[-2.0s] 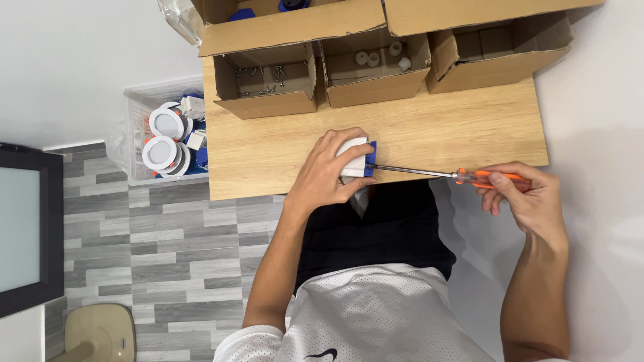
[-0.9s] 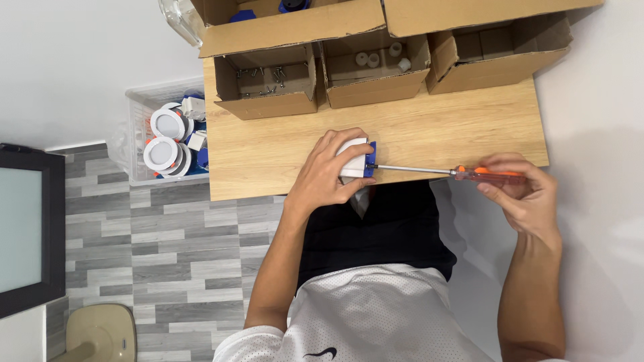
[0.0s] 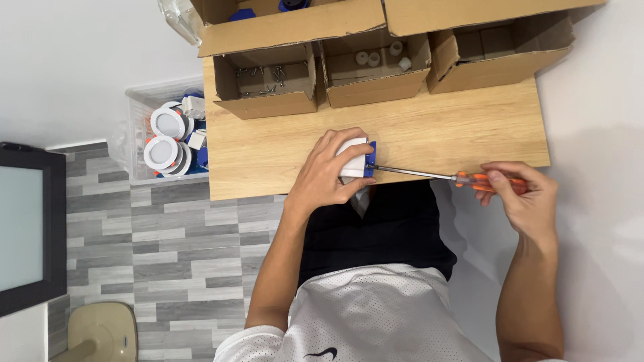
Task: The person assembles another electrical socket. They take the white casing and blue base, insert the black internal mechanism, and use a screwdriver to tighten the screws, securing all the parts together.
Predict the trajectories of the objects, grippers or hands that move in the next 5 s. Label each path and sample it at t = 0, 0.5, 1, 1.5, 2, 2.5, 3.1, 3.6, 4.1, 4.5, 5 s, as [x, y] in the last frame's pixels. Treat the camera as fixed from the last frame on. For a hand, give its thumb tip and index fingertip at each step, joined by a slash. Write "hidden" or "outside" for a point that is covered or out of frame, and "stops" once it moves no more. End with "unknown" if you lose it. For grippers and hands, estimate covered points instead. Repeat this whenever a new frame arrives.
orange-handled screwdriver: [454, 178] [453, 178] [455, 176] [456, 176] [458, 177] [456, 179] [456, 179] [460, 177] [469, 174] [473, 171] [473, 167]
left hand: [375, 179]/[371, 150] [374, 178]/[371, 149] [375, 178]/[371, 150] [374, 178]/[371, 150] [375, 177]/[377, 151] [367, 169]/[378, 150] [366, 167]/[376, 150] [369, 168]/[376, 150] [349, 141]/[348, 140] [287, 79]/[270, 83] [374, 166]/[362, 138]
right hand: [490, 172]/[486, 170] [495, 167]/[482, 173] [485, 187]/[491, 169] [484, 190]/[498, 180] [482, 186]/[494, 175] [492, 175]/[486, 177] [493, 174]/[488, 175] [493, 189]/[503, 182] [506, 189]/[518, 183] [512, 188]/[523, 180] [517, 185]/[525, 172]

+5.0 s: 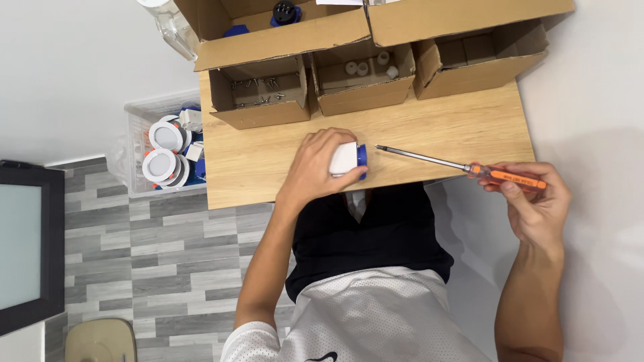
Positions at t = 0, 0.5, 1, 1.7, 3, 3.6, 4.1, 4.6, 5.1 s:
orange-handled screwdriver: [463, 168] [463, 173] [455, 177] [449, 180] [447, 182] [446, 181] [449, 179] [450, 182] [453, 177]
left hand: [366, 170]/[354, 143] [367, 174]/[359, 165] [366, 176]/[363, 161] [363, 175]/[368, 162] stops
right hand: [505, 183]/[512, 171] [514, 178]/[516, 172] [502, 178]/[502, 173] [488, 185]/[490, 179] [482, 187]/[484, 168] [479, 180]/[472, 172] [481, 185]/[489, 179] [489, 168]/[473, 178] [484, 193]/[496, 181]

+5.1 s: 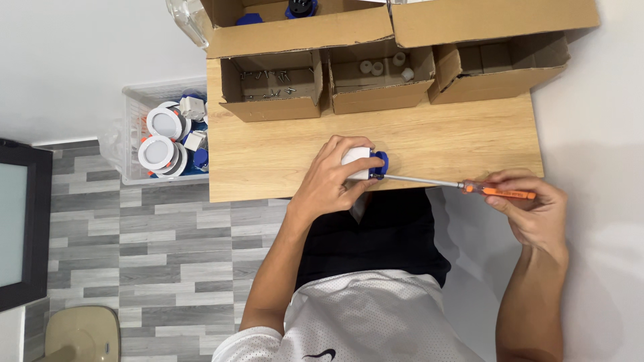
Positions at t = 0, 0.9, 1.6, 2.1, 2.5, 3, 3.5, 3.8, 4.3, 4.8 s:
orange-handled screwdriver: [460, 185] [455, 184] [455, 187] [456, 186] [455, 185] [455, 186] [463, 186] [474, 181] [468, 174] [471, 182]
left hand: [376, 178]/[383, 164] [375, 179]/[381, 165] [374, 179]/[381, 165] [375, 178]/[382, 166] [373, 178]/[381, 165] [369, 177]/[379, 166] [377, 172]/[376, 165] [348, 143]/[350, 146] [299, 105]/[292, 107] [379, 181]/[367, 146]
right hand: [489, 203]/[502, 192] [491, 193]/[490, 176] [501, 177]/[484, 188] [486, 198]/[491, 183] [486, 196]/[496, 189] [487, 191]/[489, 184] [499, 199]/[508, 191] [511, 199]/[521, 192] [498, 203]/[512, 185] [522, 197]/[524, 190]

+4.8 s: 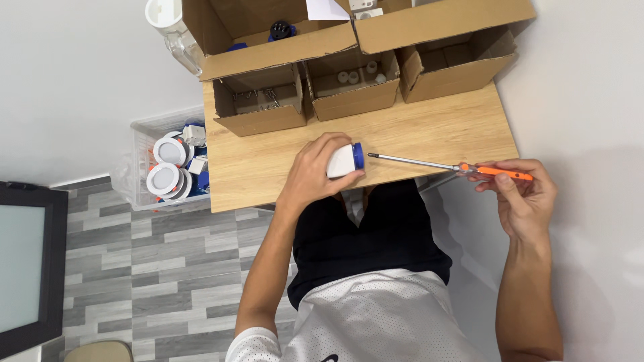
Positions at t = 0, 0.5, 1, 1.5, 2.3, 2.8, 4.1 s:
orange-handled screwdriver: [451, 167] [443, 172] [439, 175] [436, 178] stops
left hand: [364, 173]/[349, 143] [359, 174]/[356, 158] [361, 176]/[359, 163] stops
right hand: [499, 175]/[500, 168] [488, 176]/[487, 170] [481, 176]/[484, 171] [471, 175]/[466, 176] [470, 174]/[465, 172] [477, 166]/[463, 166] [458, 189]/[466, 172]

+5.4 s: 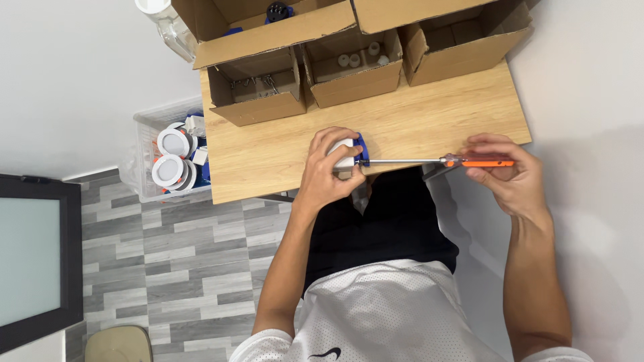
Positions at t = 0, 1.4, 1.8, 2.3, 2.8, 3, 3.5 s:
orange-handled screwdriver: [441, 161] [452, 143] [439, 130] [423, 124] [419, 126] [418, 129] [433, 139]
white socket casing: [342, 153] [342, 157] [342, 157] [356, 148] [360, 144] [359, 144] [356, 135]
blue socket base with black insert: [361, 150] [361, 154] [361, 154] [363, 144] [359, 139] [357, 137] [376, 139]
left hand: [355, 165]/[359, 154] [292, 98]/[292, 103] [325, 108]/[308, 110] [366, 170]/[373, 128] [369, 163]/[375, 128] [367, 162]/[370, 127] [386, 168]/[381, 130]
right hand: [469, 174]/[477, 153] [486, 158]/[497, 153] [463, 135]/[477, 119] [439, 129]/[446, 117] [436, 131]/[440, 118] [436, 129]/[443, 115] [389, 120]/[384, 118]

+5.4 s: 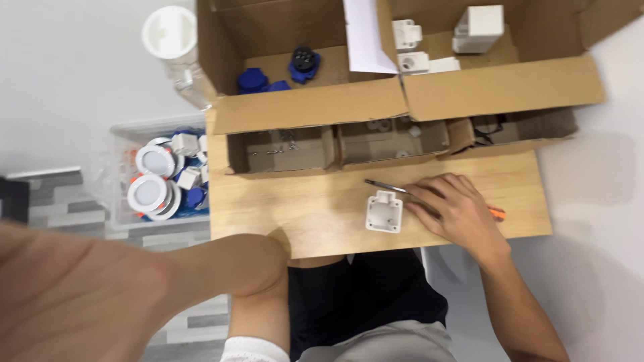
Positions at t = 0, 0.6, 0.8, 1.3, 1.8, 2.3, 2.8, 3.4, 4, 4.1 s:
orange-handled screwdriver: [433, 197] [461, 117] [474, 78] [397, 69] [403, 89] [378, 70] [385, 60] [379, 97] [377, 77] [375, 77]
blue socket base with black insert: hidden [95, 102] [190, 27] [262, 19] [293, 54] [285, 37] [222, 20] [272, 57] [286, 28] [285, 27]
left hand: outside outside/[89, 34] outside outside outside/[289, 11] outside outside outside/[271, 14] outside outside
right hand: [411, 200]/[410, 191] [583, 129]/[554, 141] [477, 87]/[490, 120] [422, 54]/[379, 63] [441, 69]/[385, 83] [396, 71]/[360, 67] [433, 60]/[363, 50] [431, 84]/[360, 89] [392, 82]/[358, 70] [381, 86]/[355, 71]

